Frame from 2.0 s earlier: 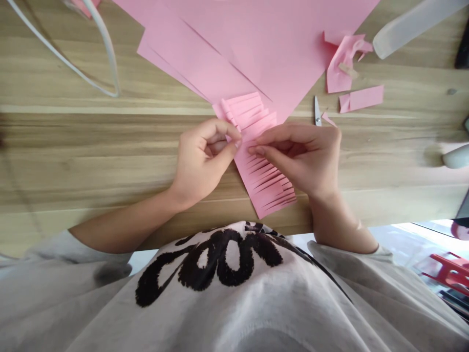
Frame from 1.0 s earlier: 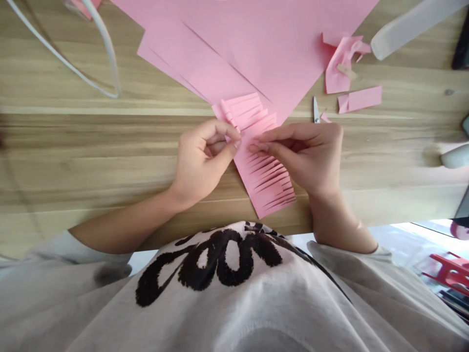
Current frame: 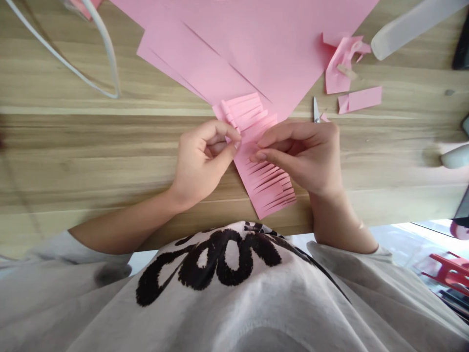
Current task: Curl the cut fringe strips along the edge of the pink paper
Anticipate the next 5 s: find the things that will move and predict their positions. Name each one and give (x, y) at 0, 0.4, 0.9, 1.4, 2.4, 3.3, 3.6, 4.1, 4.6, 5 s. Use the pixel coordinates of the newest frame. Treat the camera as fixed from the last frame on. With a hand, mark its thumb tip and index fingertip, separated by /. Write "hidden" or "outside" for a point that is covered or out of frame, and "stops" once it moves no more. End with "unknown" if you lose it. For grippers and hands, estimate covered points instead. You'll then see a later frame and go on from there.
right hand: (255, 156)/(259, 150) (258, 148)/(259, 141) (263, 139)/(260, 135) (257, 152)/(259, 145) (256, 149)/(256, 144) (257, 150)/(263, 147) (257, 150)/(260, 146) (258, 149)/(259, 144) (258, 147)/(261, 141) (260, 153)/(258, 150)

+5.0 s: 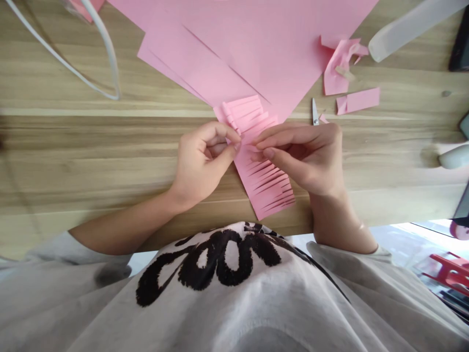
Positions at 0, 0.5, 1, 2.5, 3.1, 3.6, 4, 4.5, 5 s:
right hand: (260, 154)/(257, 151) (257, 159)/(253, 157) (252, 167)/(258, 161) (255, 159)/(255, 154) (254, 153)/(257, 147) (259, 146)/(257, 141) (256, 153)/(261, 148) (258, 148)/(259, 141) (255, 153)/(261, 151)

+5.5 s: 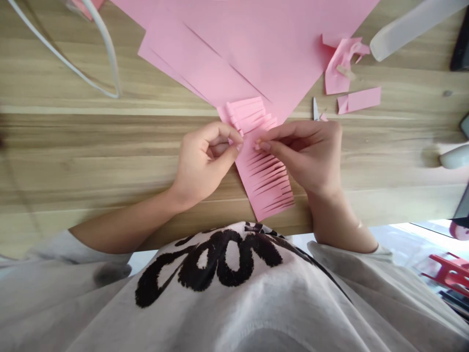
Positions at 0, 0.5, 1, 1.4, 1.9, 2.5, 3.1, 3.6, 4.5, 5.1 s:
right hand: (259, 145)/(260, 140) (258, 151)/(264, 148) (261, 145)/(261, 138) (259, 145)/(255, 142) (258, 145)/(254, 144) (254, 156)/(256, 151) (256, 151)/(260, 144) (258, 150)/(262, 143) (257, 150)/(256, 140) (257, 155)/(262, 149)

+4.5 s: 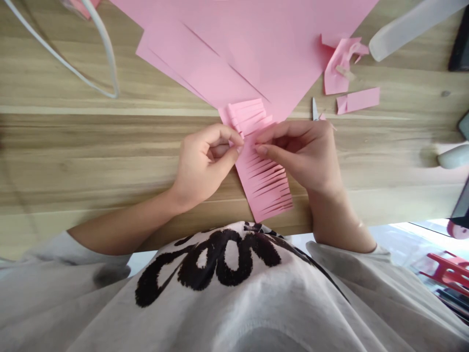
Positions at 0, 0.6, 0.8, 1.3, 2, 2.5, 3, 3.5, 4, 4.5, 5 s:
right hand: (256, 150)/(254, 141) (256, 155)/(261, 150) (254, 153)/(259, 149) (259, 148)/(262, 139) (258, 146)/(262, 140) (261, 144)/(262, 139) (261, 144)/(261, 155) (257, 151)/(263, 144) (263, 140)/(263, 135) (259, 148)/(264, 140) (255, 155)/(252, 150)

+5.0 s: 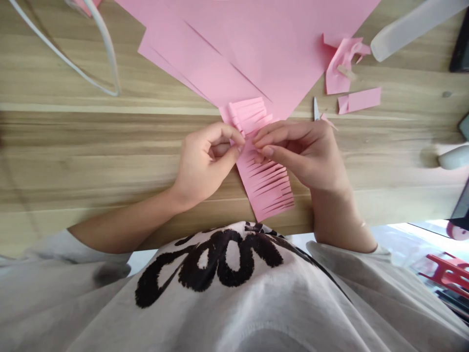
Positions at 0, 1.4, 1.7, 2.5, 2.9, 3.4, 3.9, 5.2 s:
right hand: (258, 153)/(254, 148) (256, 154)/(265, 146) (258, 149)/(261, 141) (263, 147)/(262, 149) (260, 149)/(261, 144) (257, 152)/(260, 146) (259, 147)/(261, 141) (257, 152)/(263, 145)

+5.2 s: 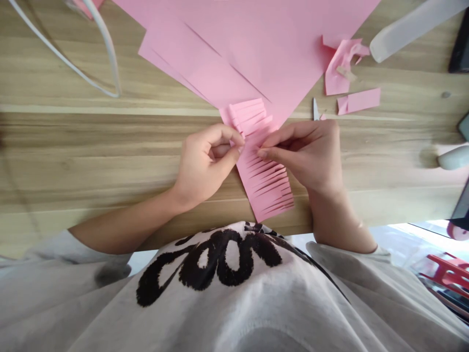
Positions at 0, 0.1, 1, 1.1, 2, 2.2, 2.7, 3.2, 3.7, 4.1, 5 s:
left hand: (249, 147)/(243, 149) (249, 147)/(243, 149) (245, 147)/(243, 149) (244, 148)/(244, 149) (245, 149)/(244, 150) (243, 150)/(244, 150) (246, 149)/(244, 150) (245, 150)/(244, 150) (243, 154)/(248, 154) stops
right hand: (256, 153)/(263, 146) (256, 151)/(262, 145) (262, 142)/(261, 137) (261, 145)/(263, 137) (261, 149)/(267, 143) (261, 151)/(268, 148) (259, 146)/(265, 141) (259, 149)/(261, 145) (257, 154)/(265, 152) (258, 151)/(260, 148) (261, 152)/(257, 149)

